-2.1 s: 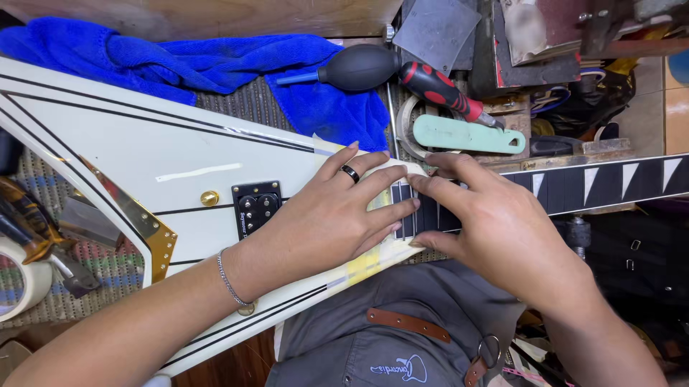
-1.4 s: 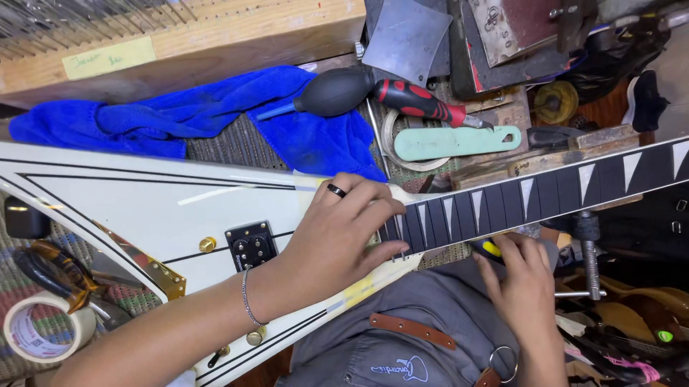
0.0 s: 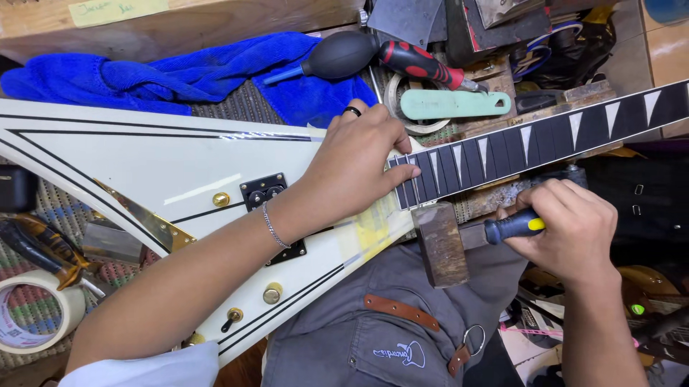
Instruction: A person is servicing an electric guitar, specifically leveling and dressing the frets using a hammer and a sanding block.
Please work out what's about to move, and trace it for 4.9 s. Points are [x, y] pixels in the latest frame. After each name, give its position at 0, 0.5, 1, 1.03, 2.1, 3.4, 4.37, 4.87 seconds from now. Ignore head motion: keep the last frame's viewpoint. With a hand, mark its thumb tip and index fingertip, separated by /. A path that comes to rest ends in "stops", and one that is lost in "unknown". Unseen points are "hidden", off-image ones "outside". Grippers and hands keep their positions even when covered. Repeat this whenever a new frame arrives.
hammer with black and yellow handle: [474, 236] [487, 239] [460, 254] [462, 256] [473, 227] [468, 194] [458, 247] [452, 235]
left hand: [418, 173]/[403, 156] [412, 172]/[399, 154] [414, 173]/[402, 152] [414, 172]/[402, 153] [400, 148]/[392, 154] [378, 235]/[413, 193] [388, 224]/[403, 164] [361, 204]/[399, 154]
right hand: [494, 208]/[528, 209] [485, 287]/[487, 262] [454, 309]/[471, 272] [457, 311]/[475, 278] [468, 287]/[489, 245] [470, 264]/[484, 218] [454, 299]/[468, 263] [455, 296]/[474, 259]

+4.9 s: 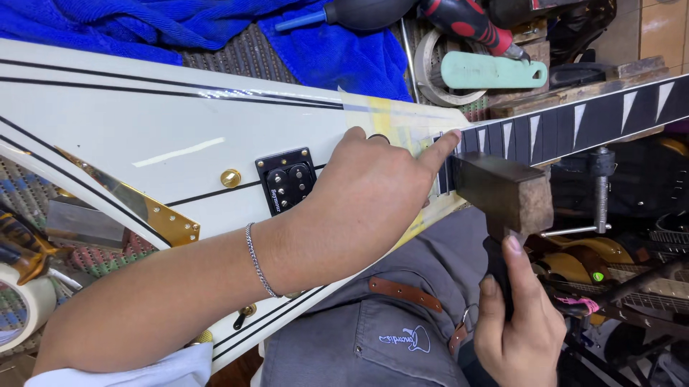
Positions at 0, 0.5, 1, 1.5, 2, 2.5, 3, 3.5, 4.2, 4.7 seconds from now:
hammer with black and yellow handle: [501, 224] [573, 250] [616, 280] [555, 251] [519, 234] [541, 284] [584, 281] [609, 267] [558, 247] [524, 255]
rectangular metal block: [84, 221] [84, 221] [84, 221] [84, 221] [84, 221] [101, 216] [147, 264] [507, 175] [487, 164] [486, 168]
left hand: [399, 186]/[449, 129] [423, 221]/[458, 185] [480, 239]/[469, 213] [427, 360]/[428, 343] [142, 237]/[39, 196] [132, 235]/[64, 209] [204, 315]/[97, 187] [509, 218]/[501, 128] [489, 204]/[480, 125] [488, 206]/[482, 124]
right hand: [501, 290]/[526, 251] [573, 321]/[583, 259] [571, 341]/[600, 268] unknown

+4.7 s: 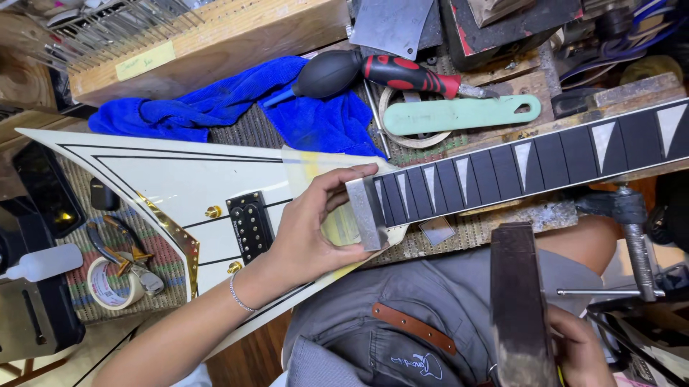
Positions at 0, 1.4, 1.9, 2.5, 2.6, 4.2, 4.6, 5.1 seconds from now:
hammer with black and yellow handle: [522, 312] [360, 263] [383, 319] [349, 297] [330, 259] [419, 269] [419, 272] [425, 281]
rectangular metal block: [367, 213] [377, 202] [377, 205] [380, 204] [379, 216] [151, 234] [160, 239] [160, 239]
left hand: [377, 247]/[363, 174] [387, 247]/[354, 175] [379, 243]/[350, 176] [385, 248]/[352, 172] [384, 247]/[351, 172] [165, 254]/[130, 219] [93, 108]/[84, 96] unknown
right hand: [524, 333]/[515, 325] [409, 329]/[427, 256] [416, 365]/[475, 305] [402, 355]/[430, 301] [396, 326]/[407, 268] [424, 262]/[442, 223] [430, 271]/[458, 223] [475, 293]/[513, 241]

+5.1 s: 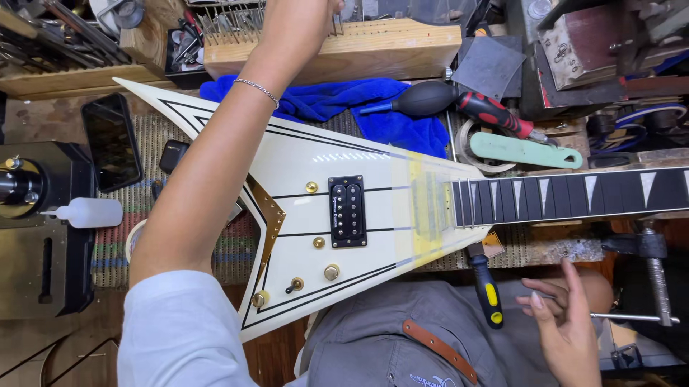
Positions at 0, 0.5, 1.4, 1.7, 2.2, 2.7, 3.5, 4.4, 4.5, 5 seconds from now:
thin silver fret wire: hidden [386, 20] [316, 286] [336, 272] [459, 251] [496, 208] [491, 206] stops
right hand: [535, 297]/[567, 257] [594, 301]/[609, 280] [330, 305]/[313, 271] [350, 297]/[326, 234] [456, 279]/[464, 217] [497, 236]/[492, 180] [495, 224]/[488, 173] [495, 230]/[489, 176] [494, 227]/[491, 177] [525, 259]/[537, 247]

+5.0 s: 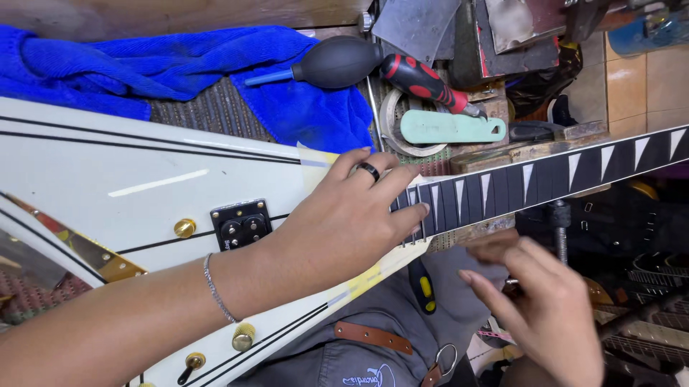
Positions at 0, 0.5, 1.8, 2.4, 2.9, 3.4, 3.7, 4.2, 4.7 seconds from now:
hammer with black and yellow handle: [421, 282] [438, 279] [471, 269] [473, 267] [506, 305] [473, 279] [490, 287] [519, 300] [533, 313]
rectangular metal block: [27, 263] [27, 263] [27, 263] [27, 263] [27, 263] [27, 263] [30, 252] outside [442, 225]
left hand: [416, 225]/[412, 214] [414, 231]/[423, 208] [404, 235]/[422, 193] [399, 236]/[417, 195] [408, 233]/[419, 206] outside [84, 282]/outside [2, 351]/outside [456, 273]/[451, 184]
right hand: [464, 276]/[475, 260] [434, 293]/[440, 263] [461, 319]/[474, 284] [468, 326]/[483, 287] [501, 356]/[525, 314] [470, 335]/[488, 287] unknown

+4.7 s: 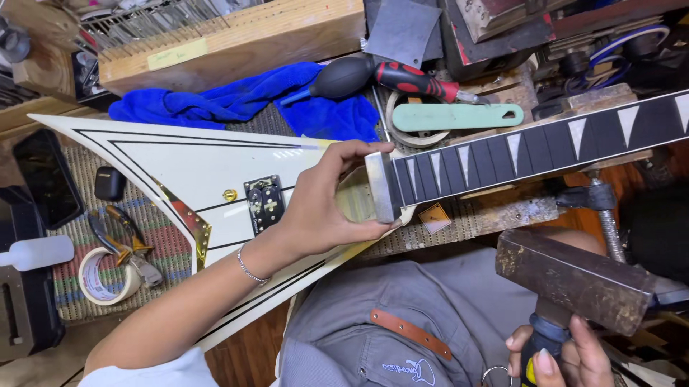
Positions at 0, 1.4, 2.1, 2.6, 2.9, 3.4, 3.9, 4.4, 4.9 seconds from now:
hammer with black and yellow handle: [557, 310] [449, 234] [442, 222] [450, 213] [498, 234] [452, 218] [489, 246] [503, 281] [463, 286]
rectangular metal block: [382, 187] [398, 186] [404, 175] [406, 186] [406, 186] [405, 185] [403, 190] [268, 165] [196, 228]
left hand: [393, 226]/[377, 149] [399, 216]/[397, 148] [406, 220]/[397, 148] [404, 221]/[397, 150] [404, 220]/[396, 149] [403, 220]/[395, 148] [399, 221]/[394, 151] [298, 204]/[252, 122] [210, 265]/[188, 186]
right hand: [548, 363]/[580, 320] [474, 291]/[467, 245] [457, 299]/[453, 238] [448, 287]/[456, 218] [461, 289]/[475, 234] [451, 290]/[462, 229] [474, 316]/[498, 259] [508, 339]/[518, 281] [461, 297]/[456, 260]

